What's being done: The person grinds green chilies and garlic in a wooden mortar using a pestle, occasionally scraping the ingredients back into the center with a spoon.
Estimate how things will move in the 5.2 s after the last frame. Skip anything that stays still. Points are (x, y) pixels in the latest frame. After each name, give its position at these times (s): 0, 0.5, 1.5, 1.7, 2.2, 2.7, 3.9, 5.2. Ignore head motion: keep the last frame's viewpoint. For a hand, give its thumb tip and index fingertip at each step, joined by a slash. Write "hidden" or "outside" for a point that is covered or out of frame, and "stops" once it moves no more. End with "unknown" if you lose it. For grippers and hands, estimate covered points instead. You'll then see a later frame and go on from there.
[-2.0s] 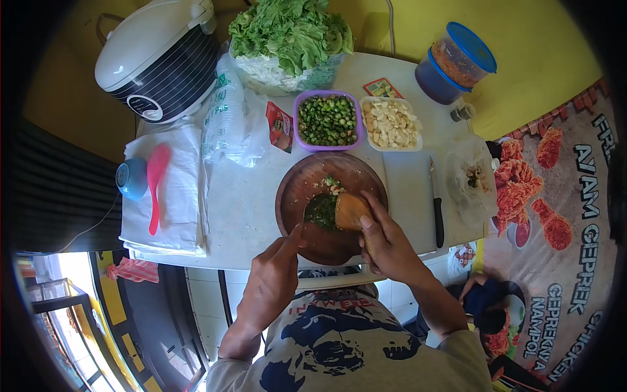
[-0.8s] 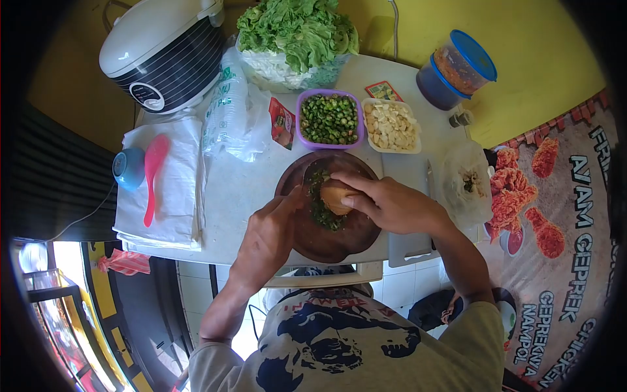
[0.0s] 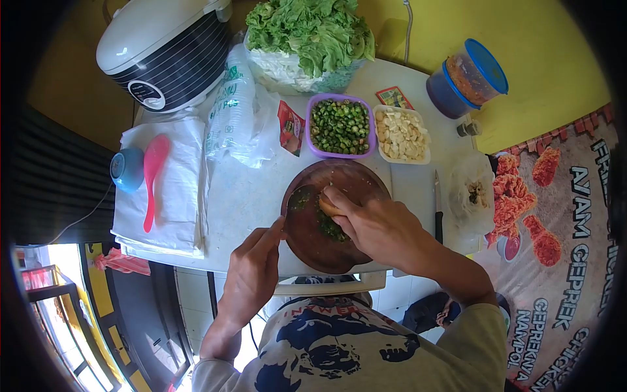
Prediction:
wooden pestle: (331, 204) (351, 198) (331, 204) (333, 205) (342, 229) (359, 219) (337, 201) (326, 204)
metal spoon: (296, 202) (311, 189) (292, 203) (302, 196) (302, 202) (321, 218) (300, 197) (290, 213)
left hand: (272, 242)/(283, 218) (285, 226)/(299, 202) (270, 247)/(281, 219) (277, 241)/(288, 213) (277, 246)/(289, 221) (295, 258)/(308, 233) (278, 241)/(287, 213) (269, 255)/(282, 227)
right hand: (339, 218)/(332, 187) (365, 200)/(353, 175) (341, 221)/(331, 192) (343, 220)/(329, 190) (354, 258)/(326, 241) (370, 246)/(351, 224) (349, 217)/(336, 191) (341, 220)/(329, 192)

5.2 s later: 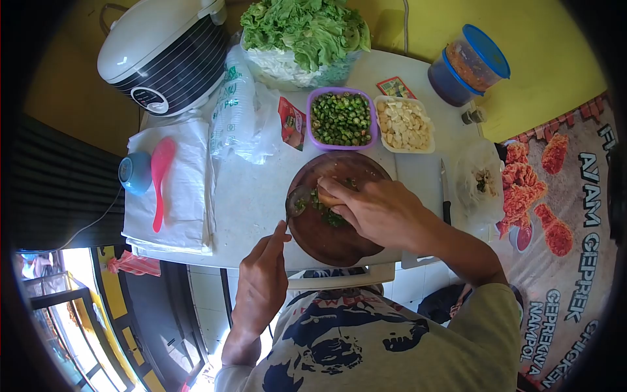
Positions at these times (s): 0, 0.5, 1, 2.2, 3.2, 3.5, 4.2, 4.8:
wooden pestle: (330, 196) (346, 232) (331, 205) (327, 211) (378, 194) (347, 207) (337, 201) (349, 194)
metal spoon: (294, 207) (307, 197) (301, 198) (302, 201) (336, 210) (305, 208) (298, 194) (293, 205)
left hand: (274, 249)/(286, 220) (285, 249)/(296, 218) (277, 247)/(285, 216) (282, 252)/(290, 219) (302, 254)/(319, 223) (284, 257)/(295, 228) (280, 244)/(288, 212) (271, 254)/(282, 225)
right hand: (345, 212)/(332, 184) (359, 264)/(330, 234) (343, 221)/(327, 190) (336, 232)/(325, 196) (389, 190)/(377, 178) (355, 224)/(348, 186) (346, 213)/(335, 182) (352, 211)/(349, 173)

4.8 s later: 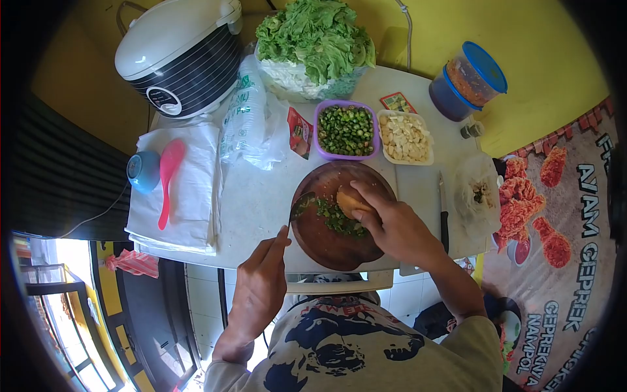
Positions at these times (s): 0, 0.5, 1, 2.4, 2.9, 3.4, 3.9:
wooden pestle: (352, 201) (338, 204) (372, 223) (352, 215) (352, 231) (390, 216) (384, 222)
metal spoon: (299, 209) (300, 209) (319, 210) (309, 207) (310, 204) (343, 210) (310, 213)
left hand: (275, 254)/(288, 227) (278, 255)/(289, 227) (296, 252)/(308, 225) (289, 250)/(297, 223) (288, 249)/(300, 220) (313, 244)/(332, 220) (288, 256)/(300, 229)
right hand: (354, 216)/(352, 180) (346, 221)/(338, 189) (378, 247)/(378, 207) (359, 238)/(347, 200) (358, 257)/(346, 223) (398, 223)/(396, 200) (394, 222)/(385, 206)

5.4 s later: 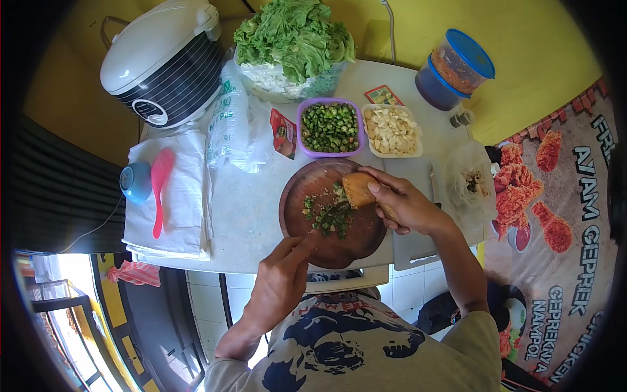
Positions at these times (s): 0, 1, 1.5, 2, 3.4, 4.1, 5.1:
wooden pestle: (361, 189) (355, 192) (345, 201) (336, 199) (352, 192) (326, 199) (317, 215)
metal spoon: (328, 218) (299, 198) (299, 206) (298, 200) (302, 198) (295, 204) (287, 202)
left hand: (304, 254)/(316, 231) (283, 235)/(289, 212) (280, 246)/(287, 224) (277, 243)/(287, 217) (283, 241)/(292, 214) (272, 248)/(282, 222) (267, 248)/(275, 221)
right hand: (370, 183)/(359, 175) (362, 198)/(352, 175) (353, 216)/(346, 184) (351, 223)/(335, 192) (364, 194)/(352, 169) (336, 212)/(332, 180) (329, 238)/(321, 198)

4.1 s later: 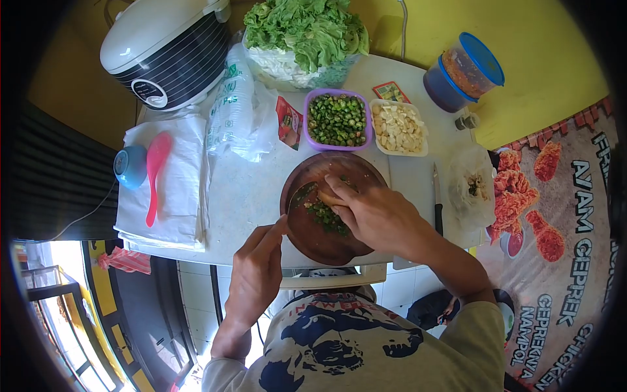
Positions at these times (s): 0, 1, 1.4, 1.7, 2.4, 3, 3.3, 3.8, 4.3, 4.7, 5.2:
wooden pestle: (331, 194) (321, 210) (312, 203) (322, 197) (316, 207) (320, 207) (313, 223) (344, 216) (317, 204) (324, 205) (364, 193)
metal spoon: (299, 197) (290, 195) (290, 194) (286, 204) (292, 195) (292, 195) (294, 196) (291, 196) (290, 191) (304, 195) (331, 206)
left hand: (273, 242)/(284, 215) (267, 241)/(277, 214) (267, 236)/(278, 211) (267, 248)/(275, 221) (266, 241)/(279, 216) (266, 241)/(280, 213) (269, 240)/(283, 213) (268, 240)/(279, 213) (265, 238)/(278, 209) (281, 240)/(295, 212) (298, 247)/(316, 222)
right hand: (341, 208)/(338, 174) (332, 234)/(326, 193) (327, 223)/(319, 191) (330, 205)/(323, 168) (321, 224)/(310, 189) (331, 225)/(319, 196) (322, 245)/(307, 217) (353, 234)/(353, 197) (325, 222)/(316, 193) (331, 215)/(317, 182) (374, 191)/(363, 176)

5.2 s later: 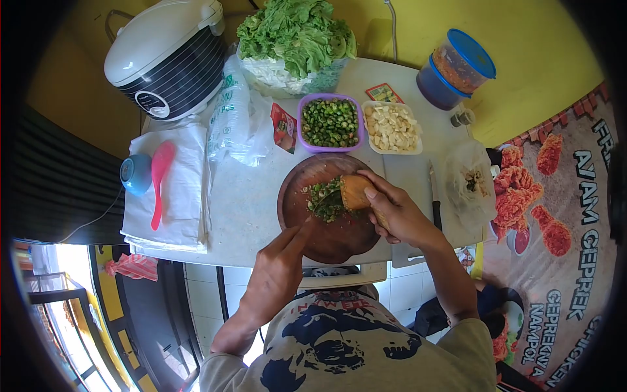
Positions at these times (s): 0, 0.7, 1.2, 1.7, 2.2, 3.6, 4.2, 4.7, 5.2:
wooden pestle: (358, 192) (320, 197) (360, 181) (376, 179) (368, 188) (363, 214) (327, 199) (353, 187) (341, 194)
metal spoon: (324, 205) (294, 190) (298, 183) (316, 179) (333, 216) (307, 209) (290, 192) (309, 191) (289, 202)
left hand: (293, 245)/(310, 221) (275, 236)/(283, 211) (279, 227)/(289, 199) (294, 217)/(308, 189) (291, 251)/(315, 227) (284, 254)/(298, 227) (269, 243)/(278, 213) (286, 239)/(299, 207) (265, 250)/(277, 223)
right hand: (367, 189)/(357, 176) (330, 213)/(322, 188) (368, 183)/(361, 161) (389, 171)/(376, 159) (379, 183)/(369, 170) (370, 228)/(372, 193) (338, 213)/(329, 188) (364, 186)/(352, 165) (349, 203)/(342, 170)

